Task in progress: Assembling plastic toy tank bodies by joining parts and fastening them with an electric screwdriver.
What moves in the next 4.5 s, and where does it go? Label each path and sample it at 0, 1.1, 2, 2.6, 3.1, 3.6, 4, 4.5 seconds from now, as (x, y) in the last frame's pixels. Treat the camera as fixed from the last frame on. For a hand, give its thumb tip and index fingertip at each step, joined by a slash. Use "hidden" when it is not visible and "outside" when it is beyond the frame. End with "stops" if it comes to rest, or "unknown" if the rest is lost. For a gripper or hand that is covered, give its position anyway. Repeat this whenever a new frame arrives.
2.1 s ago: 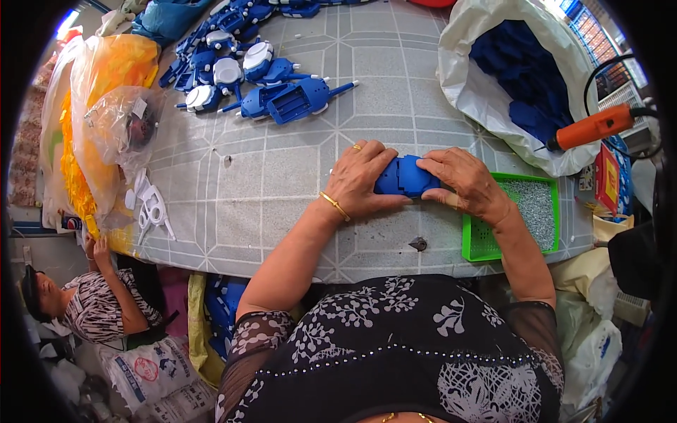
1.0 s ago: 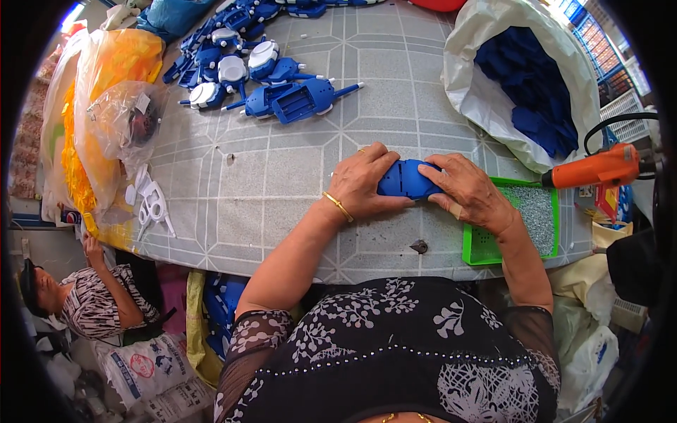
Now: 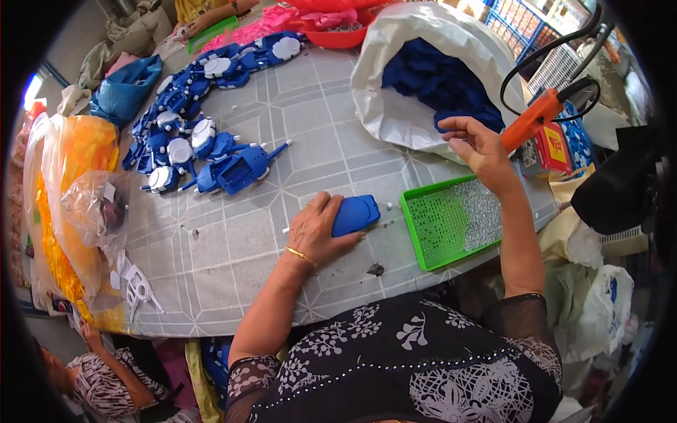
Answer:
orange electric screwdriver: (531, 121) (507, 151) (486, 155) (498, 143) (435, 143) (431, 146) (432, 147) (423, 148)
right hand: (454, 145)/(446, 129) (466, 152)/(475, 136) (442, 158)/(450, 154) (458, 143)/(463, 147) (389, 155)/(400, 156) (388, 156)/(397, 159) (390, 157)/(403, 160) (383, 161)/(395, 159)

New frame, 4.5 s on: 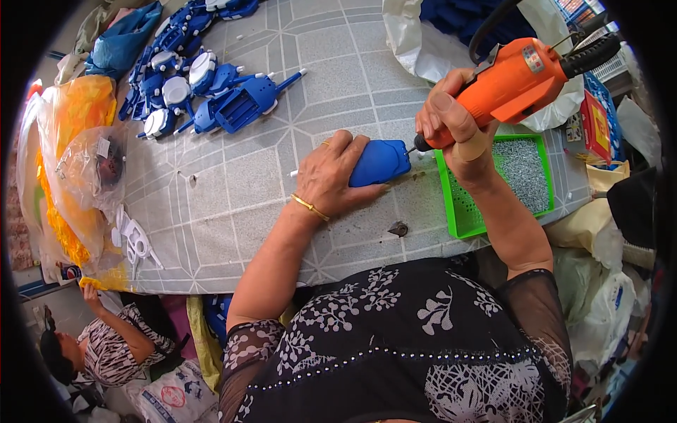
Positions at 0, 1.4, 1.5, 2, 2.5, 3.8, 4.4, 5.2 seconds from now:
orange electric screwdriver: (504, 89) (489, 99) (551, 106) (602, 125) stops
blue toy tank body: (369, 164) (371, 162) (370, 160) (226, 313) hidden hidden hidden hidden
blue plastic cover: (391, 159) (393, 158) (390, 155) (223, 301) hidden hidden hidden hidden
blue toy tank body: (246, 103) (246, 103) (246, 103) (246, 103) (280, 120) (342, 152) (331, 172) (345, 152)
blue plastic cover: hidden hidden hidden hidden hidden (372, 129) (352, 150) (383, 107)
left hand: (379, 188)/(367, 142) (382, 187)/(370, 138) (378, 186)/(364, 140) (241, 312)/(210, 309) (248, 236)/(226, 223) (359, 160)/(338, 120) (339, 152)/(339, 137) (369, 177)/(336, 121)
right hand: (431, 98)/(445, 98) (412, 118)/(436, 115) (466, 96)/(474, 89) (378, 104)/(362, 82) (314, 148)/(324, 142) (390, 121)/(372, 105) (365, 188)/(343, 137) (386, 140)/(379, 87)

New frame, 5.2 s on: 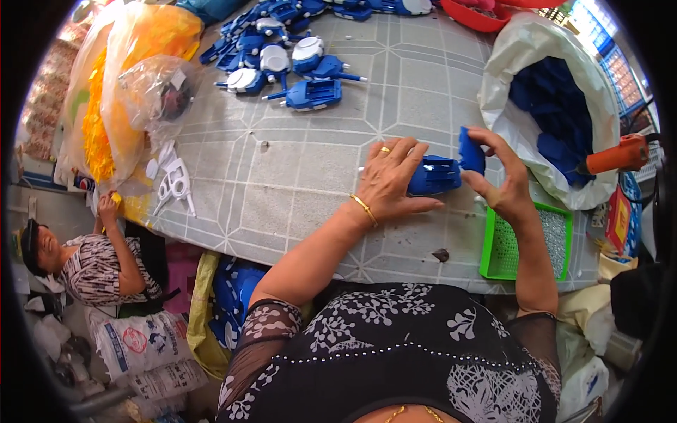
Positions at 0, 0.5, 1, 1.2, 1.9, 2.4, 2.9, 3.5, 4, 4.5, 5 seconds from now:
orange electric screwdriver: (618, 157) (618, 157) (618, 157) (618, 157) (618, 157) (617, 214) (594, 202) (590, 203) (589, 208) (598, 194) (561, 154)
blue plastic cover: (472, 152) (448, 182) stops
left hand: (437, 204)/(429, 148) (429, 202)/(426, 157) (428, 207)/(430, 162) (428, 208)/(431, 163) (429, 203)/(429, 163) (427, 201)/(429, 159) (425, 200)/(429, 161) stops
right hand: (464, 179)/(474, 135) (453, 204)/(446, 169) (449, 204)/(440, 170) (450, 204)/(440, 175) (498, 204)/(501, 185) (594, 211)/(597, 186) (549, 185)/(561, 182) (546, 184)/(554, 186) (551, 188)/(555, 196) (568, 172)/(571, 179) (514, 140)/(519, 154)

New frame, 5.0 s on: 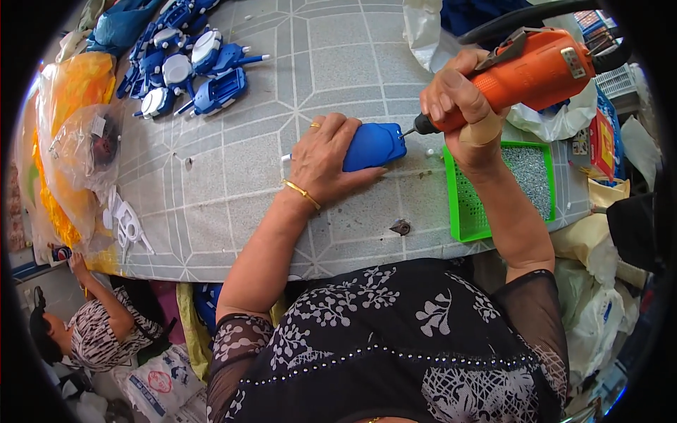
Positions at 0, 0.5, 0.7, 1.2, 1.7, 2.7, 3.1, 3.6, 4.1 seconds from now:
orange electric screwdriver: (518, 76) (519, 80) (515, 81) (490, 72) (524, 49) (518, 35) (528, 44) (532, 52) (536, 73)
blue toy tank body: (364, 147) (363, 147) (363, 148) (366, 143) (252, 205) hidden hidden hidden hidden
blue plastic cover: (386, 143) (386, 143) (386, 143) (386, 140) (267, 184) hidden hidden hidden hidden
left hand: (375, 172)/(359, 127) (377, 172)/(360, 125) (376, 172)/(360, 125) (378, 171)/(367, 121) (288, 215)/(231, 182) (229, 338)/(216, 343) (224, 318)/(214, 326) (162, 297)/(156, 302) (38, 124)/(43, 127)
right hand: (444, 71)/(458, 88) (445, 77)/(459, 88) (435, 83)/(451, 92) (403, 95)/(429, 103) (496, 42)/(496, 32) (491, 36)/(489, 24) (499, 40)/(495, 29) (491, 46)/(494, 39) (485, 57)/(486, 59)

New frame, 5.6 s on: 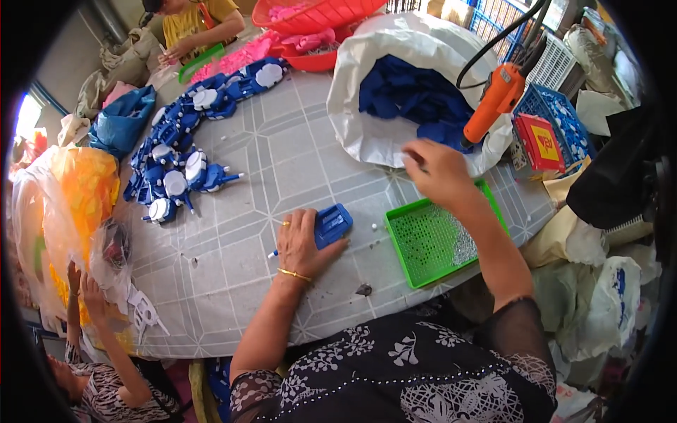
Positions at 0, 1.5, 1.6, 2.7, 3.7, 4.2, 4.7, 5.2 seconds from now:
orange electric screwdriver: (493, 104) (493, 104) (493, 104) (493, 104) (487, 160) (482, 162) (495, 145) (429, 139)
blue plastic cover: hidden (338, 220) (338, 221) (342, 228) (341, 230) stops
right hand: (410, 154)/(412, 146) (352, 234)/(330, 206) (353, 234)/(331, 206) (392, 205)/(382, 184) (430, 179)/(440, 170) (425, 179)/(435, 179) (431, 164)/(437, 162) (350, 178)/(359, 168)

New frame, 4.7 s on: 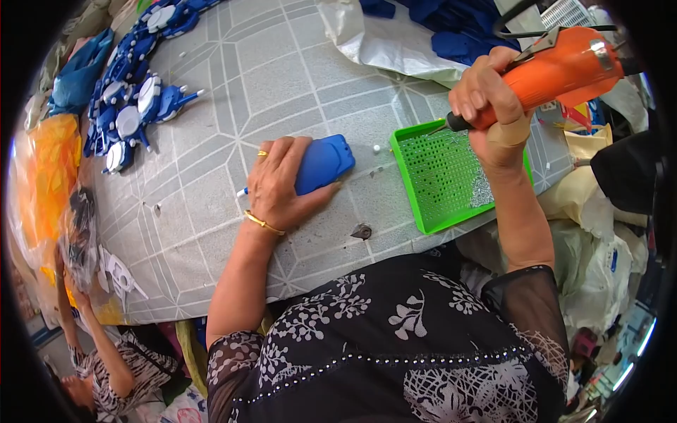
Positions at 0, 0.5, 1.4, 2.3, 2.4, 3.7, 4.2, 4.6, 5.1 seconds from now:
orange electric screwdriver: (546, 76) (447, 44) (448, 51) (452, 57) (449, 56) (515, 24) (559, 36) stops
blue toy tank body: (313, 166) (319, 165) hidden (319, 165) (319, 165) (258, 173) (223, 339) (227, 334) (221, 333)
blue plastic cover: (335, 155) (339, 155) hidden (340, 156) (340, 155) (275, 155) (226, 324) stops
right hand: (481, 74)/(487, 74) (356, 76)/(370, 63) (354, 90)/(369, 74) (352, 88)/(370, 93) (348, 98)/(364, 78) (467, 43)/(476, 37) outside outside outside

